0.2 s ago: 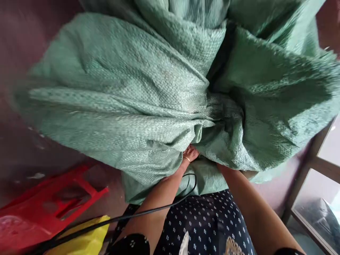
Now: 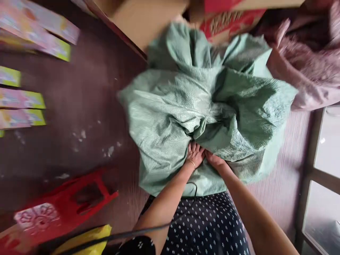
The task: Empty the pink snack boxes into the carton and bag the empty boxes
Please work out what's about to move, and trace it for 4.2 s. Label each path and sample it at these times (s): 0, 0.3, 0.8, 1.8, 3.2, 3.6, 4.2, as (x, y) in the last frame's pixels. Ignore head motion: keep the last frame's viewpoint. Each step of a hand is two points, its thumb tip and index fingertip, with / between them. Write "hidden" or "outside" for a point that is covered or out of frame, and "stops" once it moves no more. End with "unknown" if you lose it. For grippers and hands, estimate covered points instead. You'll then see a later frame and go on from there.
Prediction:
green woven sack: (207, 117) (215, 131) (212, 126) (209, 125) outside outside (282, 253)
left hand: (203, 155)/(205, 150) (192, 135)/(197, 134) (189, 109)/(187, 103) (203, 109)/(201, 84) outside outside/(191, 233) unknown

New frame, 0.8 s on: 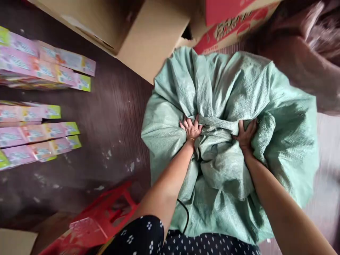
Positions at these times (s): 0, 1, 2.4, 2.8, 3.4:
green woven sack: (226, 142) (224, 159) hidden outside outside
left hand: (200, 126)/(197, 119) (216, 153)/(211, 123) outside outside unknown
right hand: (229, 130)/(238, 123) (263, 135)/(263, 125) unknown

